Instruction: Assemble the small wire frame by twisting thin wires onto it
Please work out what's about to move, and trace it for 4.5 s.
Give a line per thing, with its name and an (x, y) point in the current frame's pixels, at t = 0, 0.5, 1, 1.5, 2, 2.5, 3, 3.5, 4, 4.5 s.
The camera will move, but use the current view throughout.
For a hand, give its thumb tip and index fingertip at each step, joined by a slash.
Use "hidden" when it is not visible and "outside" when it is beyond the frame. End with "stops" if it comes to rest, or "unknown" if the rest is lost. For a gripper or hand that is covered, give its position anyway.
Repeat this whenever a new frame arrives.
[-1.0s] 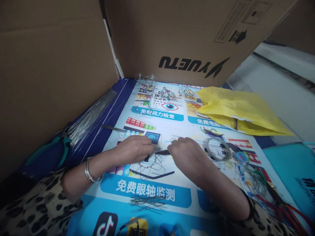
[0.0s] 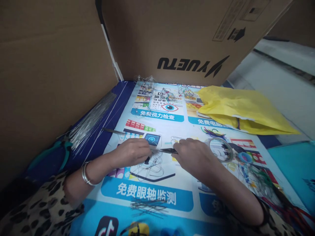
needle-nose pliers: (170, 151) (170, 154) (167, 158) (166, 158) (166, 157) (167, 155) (162, 150) (161, 152) stops
left hand: (149, 154)/(149, 156) (148, 155)/(149, 157) (148, 155)/(149, 157) (149, 156)/(150, 157) (147, 154)/(151, 156) (148, 151)/(153, 151) (145, 149)/(147, 151) stops
right hand: (176, 152)/(179, 153) (172, 156)/(177, 158) (171, 160)/(176, 161) (170, 160)/(174, 160) (173, 159)/(175, 161) (172, 155)/(175, 158) (167, 151)/(169, 153) (167, 152)/(168, 154) stops

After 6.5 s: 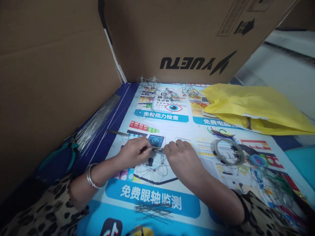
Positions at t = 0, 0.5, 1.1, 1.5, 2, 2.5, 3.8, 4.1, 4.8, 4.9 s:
needle-nose pliers: (161, 150) (162, 150) (163, 151) (162, 151) (162, 151) (161, 152) (185, 147) (191, 146) (173, 150) (172, 150)
left hand: (149, 148)/(149, 151) (150, 149)/(149, 152) (150, 149)/(149, 152) (150, 149)/(149, 153) (149, 150)/(149, 153) (150, 150)/(149, 154) (149, 147)/(151, 148) (146, 142)/(149, 144) (159, 153)/(162, 152) (156, 149)/(158, 155)
right hand: (172, 153)/(169, 153) (171, 152)/(169, 153) (173, 151)/(171, 154) (173, 152)/(170, 154) (172, 153)/(169, 154) (170, 153)/(169, 154) (191, 151)/(190, 149) (194, 152)/(193, 153) (175, 159)/(174, 161) (172, 159)/(171, 162)

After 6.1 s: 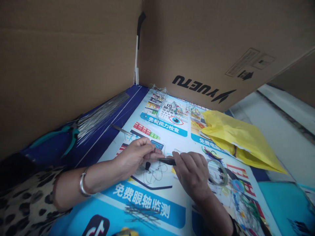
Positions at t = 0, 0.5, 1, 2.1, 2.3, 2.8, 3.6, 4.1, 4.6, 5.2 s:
needle-nose pliers: (170, 161) (168, 162) (163, 164) (161, 162) (162, 162) (170, 162) (172, 154) (170, 154) stops
left hand: (158, 146)/(149, 150) (158, 149)/(159, 155) (158, 146)/(150, 150) (159, 145)/(151, 149) (158, 146)/(155, 153) (157, 151)/(159, 154) (152, 137)/(151, 140) (149, 152)/(150, 150) (152, 152)/(149, 154) (153, 158)/(153, 155)
right hand: (174, 160)/(173, 154) (172, 161)/(171, 162) (171, 161)/(167, 154) (167, 160)/(164, 158) (165, 162)/(165, 164) (169, 164)/(171, 166) (173, 154)/(172, 154) (173, 154)/(171, 154) (169, 154)/(169, 154) (170, 155)/(170, 155)

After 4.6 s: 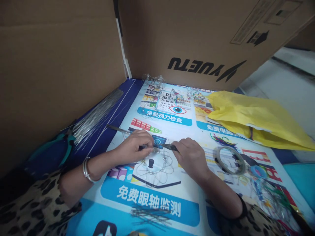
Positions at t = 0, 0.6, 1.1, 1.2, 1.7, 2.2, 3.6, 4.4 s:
short thin silver wire: (147, 148) (154, 153) (156, 152) (155, 151) hidden hidden hidden hidden
left hand: (153, 148)/(150, 151) (155, 154)/(155, 152) (154, 153)/(157, 153) (153, 153)/(157, 153) (150, 154)/(155, 155) (153, 153)/(152, 155) stops

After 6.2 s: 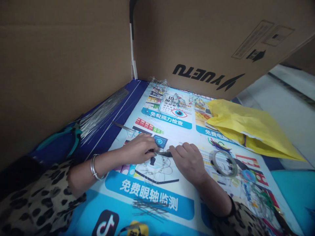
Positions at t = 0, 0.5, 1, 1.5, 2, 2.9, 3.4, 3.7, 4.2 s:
left hand: (154, 154)/(156, 154) (152, 152)/(155, 154) (153, 152)/(154, 154) (154, 152)/(153, 155) (153, 152)/(154, 156) (150, 149)/(154, 150) (149, 149)/(153, 148) (149, 149)/(153, 147) (148, 148)/(152, 146)

